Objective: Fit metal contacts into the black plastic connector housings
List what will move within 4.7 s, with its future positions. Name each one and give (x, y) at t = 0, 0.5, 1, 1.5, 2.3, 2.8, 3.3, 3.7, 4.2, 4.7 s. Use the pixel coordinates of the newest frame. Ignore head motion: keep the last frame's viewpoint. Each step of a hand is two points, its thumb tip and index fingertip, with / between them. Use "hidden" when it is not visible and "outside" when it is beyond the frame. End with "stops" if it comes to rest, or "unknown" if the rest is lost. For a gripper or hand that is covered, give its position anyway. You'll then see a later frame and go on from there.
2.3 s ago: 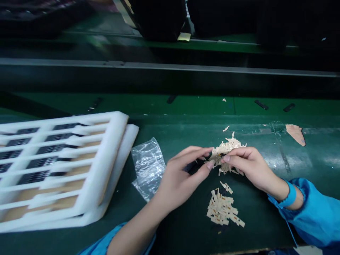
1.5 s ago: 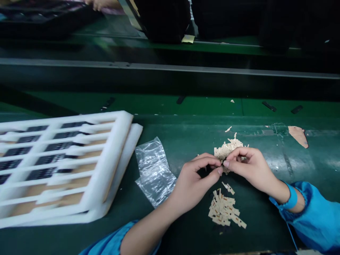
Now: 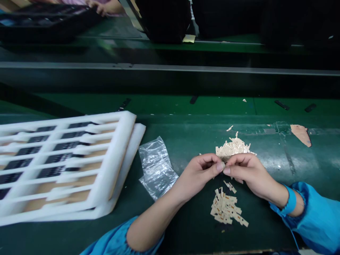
black plastic connector housing: hidden (197, 162) (220, 163) (225, 169) stops
small flat contact strip: (224, 166) (233, 166) (232, 167) (231, 167) (230, 167) hidden hidden hidden hidden hidden
left hand: (226, 161)/(219, 172) (194, 157)/(186, 164) (223, 168)/(224, 156) (225, 177)/(226, 158) (226, 178)/(228, 158) stops
right hand: (221, 172)/(226, 174) (232, 169)/(233, 171) (231, 165)/(233, 167) (229, 166)/(234, 168) stops

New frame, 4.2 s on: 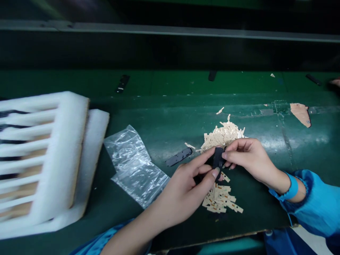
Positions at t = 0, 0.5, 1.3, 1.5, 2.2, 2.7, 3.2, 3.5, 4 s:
right hand: (219, 158)/(225, 158) (220, 157)/(225, 158) (217, 160)/(225, 158) (219, 158)/(225, 158) (218, 161)/(226, 158) (212, 171)/(226, 162) (220, 169)/(229, 170) (222, 161)/(230, 169) (227, 158)/(233, 151)

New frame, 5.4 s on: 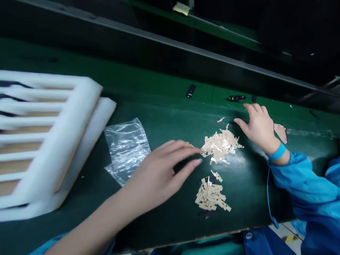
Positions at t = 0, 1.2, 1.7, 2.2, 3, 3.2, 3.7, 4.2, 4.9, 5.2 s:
small flat contact strip: hidden (219, 153) (218, 153) (221, 151) (219, 155) (217, 155) (221, 157) (214, 148) (220, 155) (219, 157)
left hand: (199, 158)/(202, 152) (212, 151)/(217, 153) (208, 152)/(217, 153) (214, 154)/(216, 159) (215, 157)/(219, 161) (213, 156)/(217, 162) (209, 153)/(219, 147) (210, 150)/(216, 153) (216, 157)/(217, 162) (223, 159)/(213, 168)
right hand: (236, 121)/(241, 113) (222, 155)/(219, 160) (219, 153)/(218, 161) (225, 154)/(225, 161) (225, 156)/(219, 161) (226, 153)/(224, 160) (221, 159)/(220, 161) (216, 156)/(211, 159) (219, 158)/(221, 159) (217, 166)/(222, 165)

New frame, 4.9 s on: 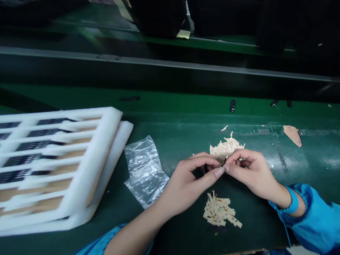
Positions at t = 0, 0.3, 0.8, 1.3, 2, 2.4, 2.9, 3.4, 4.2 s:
black plastic connector housing: hidden hidden hidden (198, 159) (217, 163) stops
small flat contact strip: (224, 166) (221, 168) (222, 167) (222, 164) (226, 156) (225, 157) (226, 156) (225, 157) hidden
left hand: (220, 169)/(221, 173) (225, 171)/(218, 180) (203, 163)/(198, 159) (201, 161)/(203, 165) (216, 175)/(218, 153) (216, 177)/(220, 153) (216, 177)/(220, 153) (217, 177)/(219, 154) (219, 176)/(221, 155)
right hand: (223, 169)/(225, 170) (219, 180)/(225, 178) (220, 168)/(223, 170) (219, 167)/(222, 168) (223, 160)/(226, 164) (224, 161)/(226, 164) (224, 162)/(227, 164) stops

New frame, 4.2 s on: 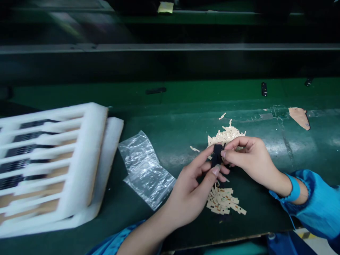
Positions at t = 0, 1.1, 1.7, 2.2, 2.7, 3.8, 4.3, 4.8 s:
left hand: (219, 168)/(219, 145) (217, 169)/(219, 146) (218, 172)/(221, 149) (217, 171)/(221, 148) (217, 169)/(218, 145) (215, 165)/(227, 150) (216, 163)/(228, 150) (216, 160)/(227, 152)
right hand: (220, 154)/(226, 156) (215, 160)/(228, 160) (218, 162)/(227, 163) (219, 161)/(230, 162) (215, 163)/(228, 158) (218, 160)/(231, 164) (227, 152)/(233, 152) (227, 152)/(233, 156)

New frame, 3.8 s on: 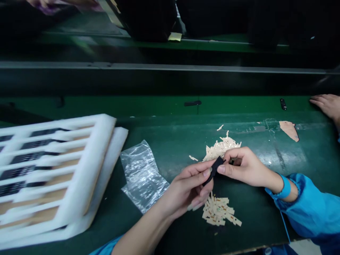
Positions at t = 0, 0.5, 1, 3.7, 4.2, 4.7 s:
right hand: (216, 167)/(227, 173) (223, 160)/(229, 161) (223, 160)/(229, 164) unknown

